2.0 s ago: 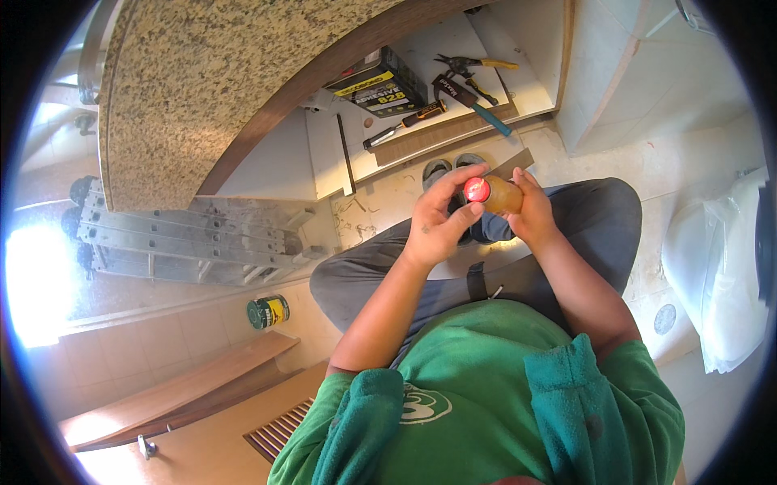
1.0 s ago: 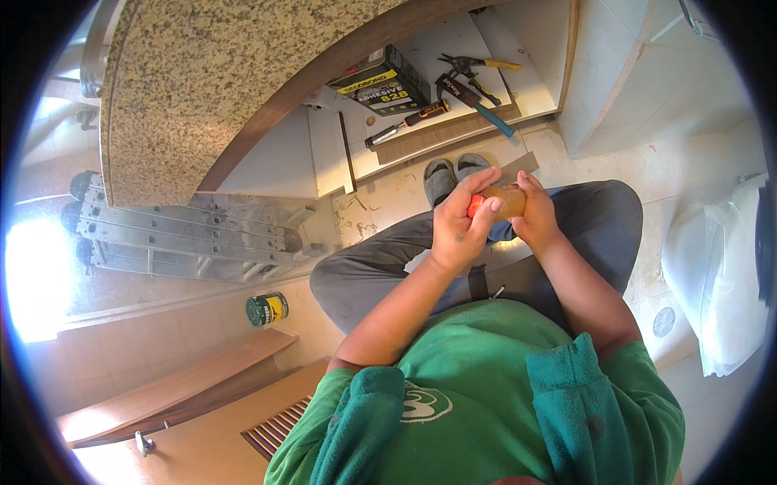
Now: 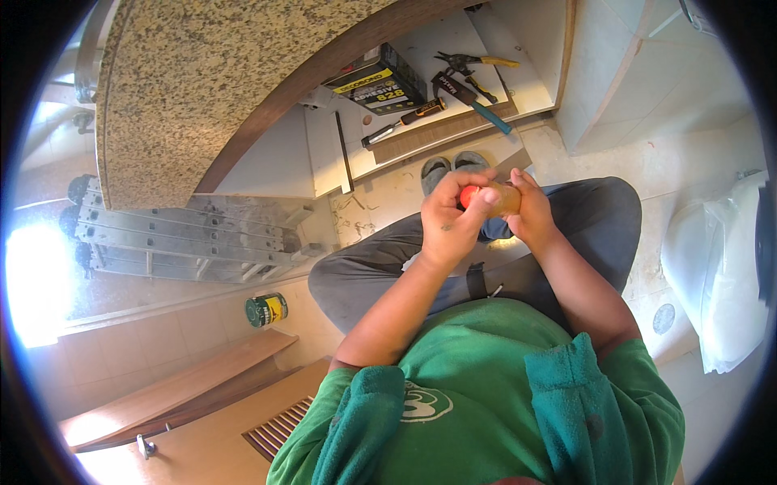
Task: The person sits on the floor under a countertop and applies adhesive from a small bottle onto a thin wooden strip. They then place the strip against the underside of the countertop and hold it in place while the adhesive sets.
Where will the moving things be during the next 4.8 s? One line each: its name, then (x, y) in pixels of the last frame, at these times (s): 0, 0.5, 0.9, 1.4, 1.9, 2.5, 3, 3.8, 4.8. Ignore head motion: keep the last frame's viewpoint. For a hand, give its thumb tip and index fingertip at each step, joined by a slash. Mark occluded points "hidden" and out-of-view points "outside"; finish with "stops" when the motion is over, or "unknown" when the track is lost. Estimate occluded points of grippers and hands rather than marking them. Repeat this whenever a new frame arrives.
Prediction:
left hand: (485, 189)/(482, 176) (430, 183)/(433, 202) (458, 200)/(448, 199) (469, 200)/(462, 193) (465, 199)/(455, 182) (467, 199)/(459, 185) (465, 203)/(460, 186) (472, 201)/(465, 192) (490, 223)/(488, 196)

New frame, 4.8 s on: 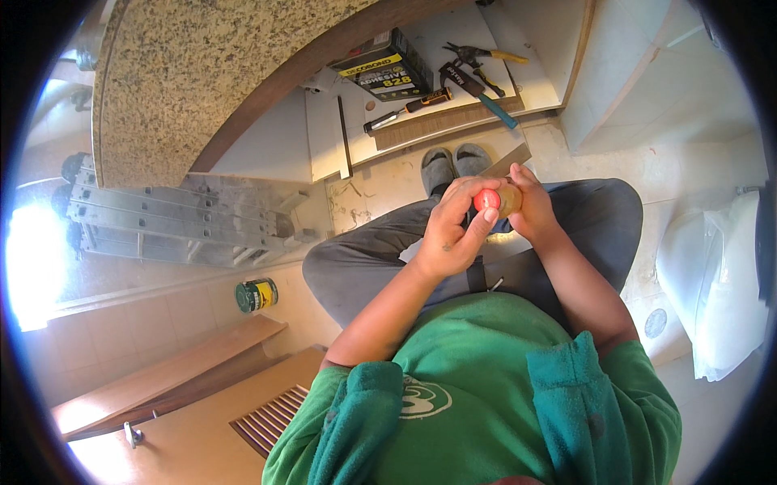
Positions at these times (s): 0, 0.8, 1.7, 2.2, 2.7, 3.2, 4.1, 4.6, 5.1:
small amber adhesive bottle with red cap: (501, 200) (508, 210) (511, 209) (510, 208) (511, 212) (504, 225) (496, 219) (503, 200) (503, 211)
left hand: (496, 214)/(495, 187) (483, 198)/(505, 208) (515, 217)/(521, 208) (490, 190)/(505, 211) (490, 208)/(523, 199) (509, 237)/(519, 231) (510, 256)/(509, 213) (500, 225)/(499, 185) (499, 227)/(516, 196)
right hand: (516, 166)/(509, 169) (523, 170)/(516, 171) (524, 164)/(517, 170) (528, 165)/(520, 169) (519, 165)/(512, 169) (506, 175)/(492, 186) (511, 167)/(504, 173) (528, 161)/(520, 165) (502, 176)/(491, 173)

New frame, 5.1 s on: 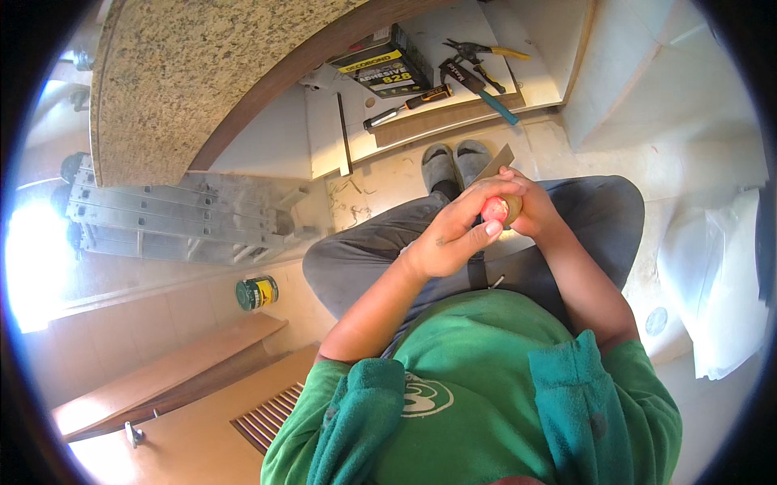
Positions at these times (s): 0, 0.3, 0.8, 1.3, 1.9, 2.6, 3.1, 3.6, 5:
small amber adhesive bottle with red cap: (504, 209) (499, 207) (498, 212) (475, 213) (470, 201) (465, 209) (479, 196) (483, 200) (485, 179)
thin brown wooden strip: (497, 164) (494, 163) (495, 166) (494, 167) hidden hidden (478, 161) (487, 163) (492, 158)
left hand: (500, 225)/(517, 194) (499, 219)/(508, 198) (497, 217)/(503, 218) (416, 179)/(478, 222) (481, 211)/(476, 195) (443, 173)/(475, 198) (478, 203)/(481, 180) (469, 188)/(482, 198) (372, 155)/(419, 157)
right hand: (503, 173)/(492, 171) (497, 182)/(486, 178) (502, 171)/(489, 176) (499, 171)/(491, 177) (498, 185)/(494, 157) (469, 241)/(462, 211) (475, 216)/(478, 182) (482, 213)/(486, 178) (479, 203)/(488, 176)

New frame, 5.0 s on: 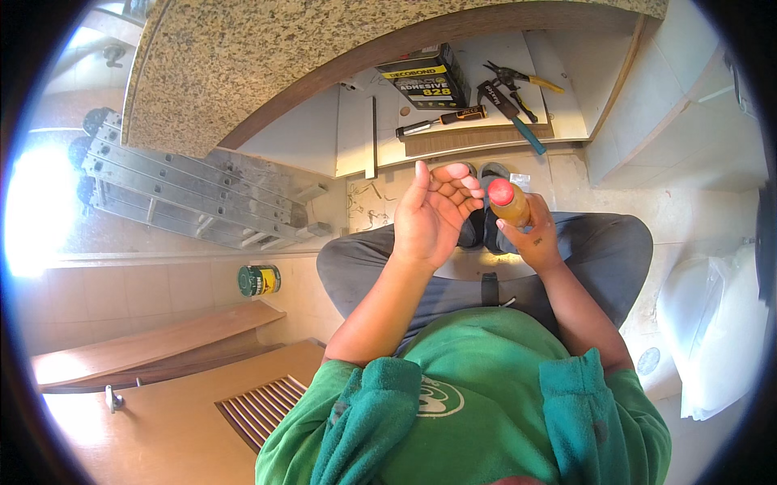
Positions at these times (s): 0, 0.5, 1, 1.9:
left hand: (413, 163)/(459, 172) (445, 181)/(464, 192) (492, 201)/(492, 177) (486, 203)/(477, 184)

